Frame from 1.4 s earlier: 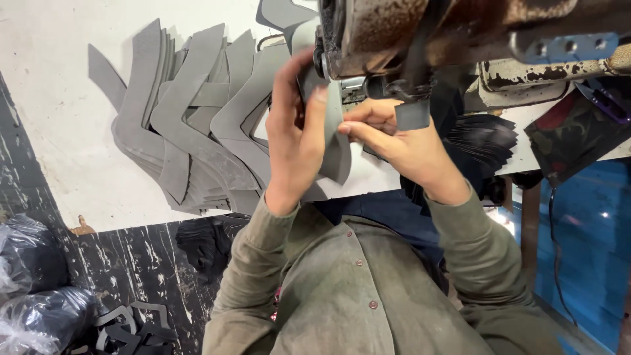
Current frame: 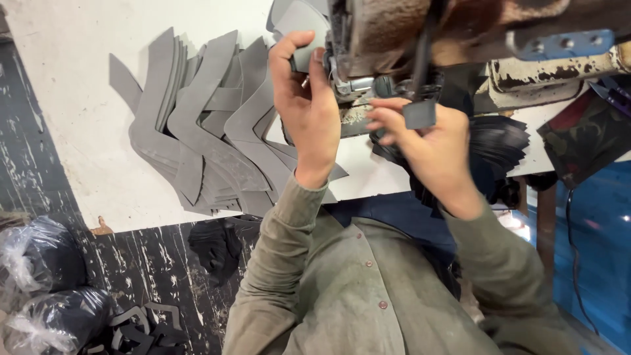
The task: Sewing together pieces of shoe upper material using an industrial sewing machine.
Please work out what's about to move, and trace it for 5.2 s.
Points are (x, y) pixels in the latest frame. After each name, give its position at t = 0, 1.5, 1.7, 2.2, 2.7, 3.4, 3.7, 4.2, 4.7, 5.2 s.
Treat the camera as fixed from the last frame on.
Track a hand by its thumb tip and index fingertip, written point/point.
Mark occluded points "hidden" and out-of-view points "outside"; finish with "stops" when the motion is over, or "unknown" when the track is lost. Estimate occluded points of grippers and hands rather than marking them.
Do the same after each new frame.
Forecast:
grey and black layered shoe upper piece: hidden (320, 174) (321, 174) (319, 170) (324, 158) (332, 102) (339, 88) (331, 99) (318, 80) (304, 43)
left hand: (318, 56)/(311, 41) (325, 132)/(326, 90) (331, 122)/(331, 97) (326, 97)/(323, 87) (332, 99)/(322, 71) (346, 129)/(329, 104) (334, 95)/(320, 63) (330, 112)/(319, 72) (325, 125)/(320, 89) (319, 72)/(312, 53)
right hand: (380, 113)/(373, 104) (338, 205)/(335, 197) (329, 203)/(327, 198) (332, 194)/(330, 186) (348, 176)/(344, 169) (376, 115)/(379, 102) (385, 101)/(390, 86) (353, 129)/(350, 131) (349, 118)/(343, 120) (349, 107)/(343, 109)

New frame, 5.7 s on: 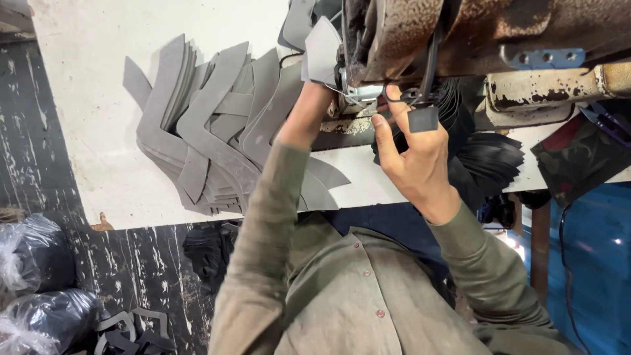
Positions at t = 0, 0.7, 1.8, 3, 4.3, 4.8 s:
grey and black layered shoe upper piece: (321, 51) (311, 69) (311, 69) (311, 69) hidden hidden
grey V-shaped shoe upper piece: hidden hidden (297, 179) (325, 189) (329, 153) (332, 125)
black V-shaped leather piece: hidden (449, 157) (327, 175) (309, 199) (306, 144) (311, 143)
left hand: (333, 56)/(342, 41) (256, 94)/(229, 67) (279, 183)/(284, 178) (322, 146)/(320, 115) (328, 124)/(318, 97) (336, 140)/(320, 114)
right hand: (381, 122)/(393, 88) (435, 179)/(446, 136) (346, 186)/(342, 181) (327, 219)/(325, 211) (348, 167)/(343, 164) (359, 124)/(368, 117)

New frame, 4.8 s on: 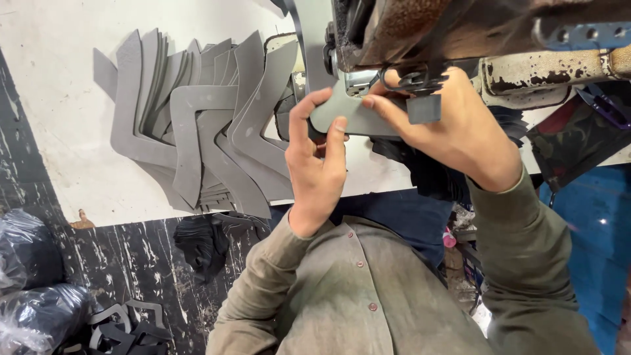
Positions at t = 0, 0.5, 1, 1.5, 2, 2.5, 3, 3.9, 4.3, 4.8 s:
grey V-shaped shoe upper piece: (337, 106) (341, 91) (333, 99) (324, 89) (317, 41) stops
black V-shaped leather piece: (315, 126) (319, 66) (319, 84) (306, 98) hidden hidden hidden hidden hidden hidden
grey V-shaped shoe upper piece: hidden hidden hidden (254, 130) (254, 130) (254, 130) (246, 139) (322, 188) (327, 197) (321, 179)
black V-shaped leather piece: hidden hidden hidden hidden hidden hidden (474, 126) (348, 178) (312, 225) (307, 132)
left hand: (342, 123)/(325, 94) (322, 69)/(318, 44) (329, 92)/(321, 63) (324, 123)/(319, 84) (331, 76)/(322, 47) (309, 75)/(283, 38) (231, 134)/(221, 131) (307, 165)/(324, 152) (331, 138)/(340, 107) (334, 114)/(335, 89)
right hand: (370, 106)/(379, 97) (363, 113)/(372, 111) (351, 125)/(346, 125) (352, 113)/(346, 111) (354, 101)/(348, 99) (463, 111)/(472, 107) (478, 128)/(486, 133) (343, 207)/(342, 202) (343, 218)/(339, 210) (325, 202)/(321, 198)

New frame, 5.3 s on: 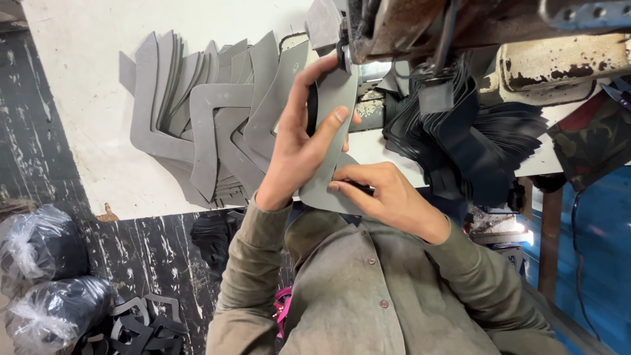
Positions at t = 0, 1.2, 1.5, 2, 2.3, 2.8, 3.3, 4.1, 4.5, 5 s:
grey V-shaped shoe upper piece: (327, 163) (336, 118) (339, 103) (345, 84) (339, 84) (331, 89) (326, 40) (316, 41) stops
black V-shaped leather piece: (312, 113) (311, 82) (315, 108) (311, 60) hidden hidden hidden hidden hidden hidden
grey V-shaped shoe upper piece: (258, 133) (258, 133) (258, 133) (258, 133) (258, 133) (258, 133) (258, 133) (265, 134) (253, 162) (330, 203)
black V-shaped leather piece: hidden hidden hidden hidden hidden hidden hidden (498, 114) (398, 130) (319, 210)
left hand: (344, 111)/(335, 61) (352, 146)/(336, 116) (346, 121)/(330, 92) (320, 65)/(318, 40) (334, 92)/(325, 55) (328, 120)/(324, 81) (333, 84)/(328, 56) (272, 133)/(246, 114) (242, 157)/(245, 150) (312, 145)/(337, 128)
right hand: (337, 187)/(333, 184) (365, 130)/(365, 118) (384, 103)/(387, 92) (372, 110)/(372, 104) (360, 129)/(355, 127) (355, 121)/(346, 124) (359, 99)/(350, 102) (490, 124)/(504, 128) (393, 151)/(389, 148) (357, 219)/(353, 213)

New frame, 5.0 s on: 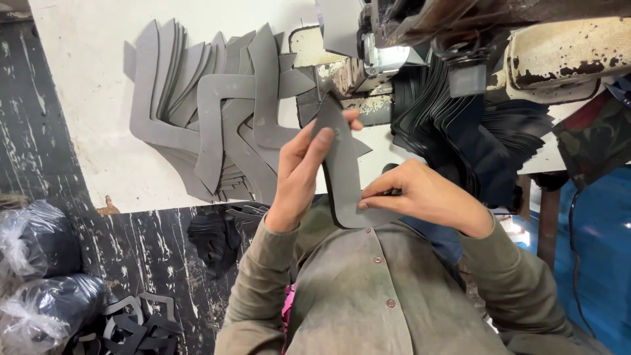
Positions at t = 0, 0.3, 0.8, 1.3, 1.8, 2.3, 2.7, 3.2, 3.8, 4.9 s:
grey V-shaped shoe upper piece: (345, 187) (343, 184) (340, 185) (338, 163) (348, 145) (353, 107) (364, 89) (365, 71) (353, 75) (340, 6)
black V-shaped leather piece: (330, 197) (323, 211) (325, 218) (328, 160) (331, 97) (327, 84) (335, 102) (339, 48) (326, 86) hidden
left hand: (327, 131)/(351, 114) (351, 117)/(363, 82) (352, 115)/(359, 82) (354, 93)/(356, 69) (365, 90)/(354, 51) (357, 113)/(344, 82) (363, 106)/(347, 78) (347, 60)/(339, 24) (350, 92)/(345, 58) (346, 40)/(327, 4)
right hand: (367, 207)/(362, 202) (355, 204)/(351, 202) (355, 205)/(350, 207) (336, 186)/(337, 188) (358, 167)/(352, 163) (379, 129)/(373, 123) (404, 88)/(405, 78) (379, 106)/(377, 105) (370, 115)/(363, 116) (466, 111)/(485, 110)

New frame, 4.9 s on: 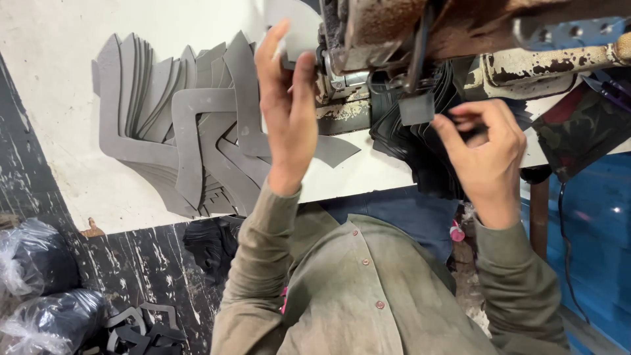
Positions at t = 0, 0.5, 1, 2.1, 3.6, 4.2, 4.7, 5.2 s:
grey V-shaped shoe upper piece: (251, 142) (244, 146) (300, 171) (313, 181) (319, 106) (320, 102) (309, 102) (313, 100)
black V-shaped leather piece: hidden (470, 122) (329, 154) (295, 118) (301, 128) (294, 123) (289, 118) (297, 108)
left hand: (309, 60)/(287, 26) (240, 133)/(227, 134) (301, 182)/(304, 173) (315, 108)/(318, 89) (326, 115)/(306, 85) (316, 107)/(302, 69) (311, 119)/(304, 81) (321, 96)/(309, 55)
right hand: (439, 118)/(458, 115) (475, 116)/(488, 119) (316, 192)/(312, 181) (323, 201)/(320, 198) (372, 113)/(367, 91) (342, 139)/(339, 138) (338, 123)/(330, 125) (396, 110)/(398, 105)

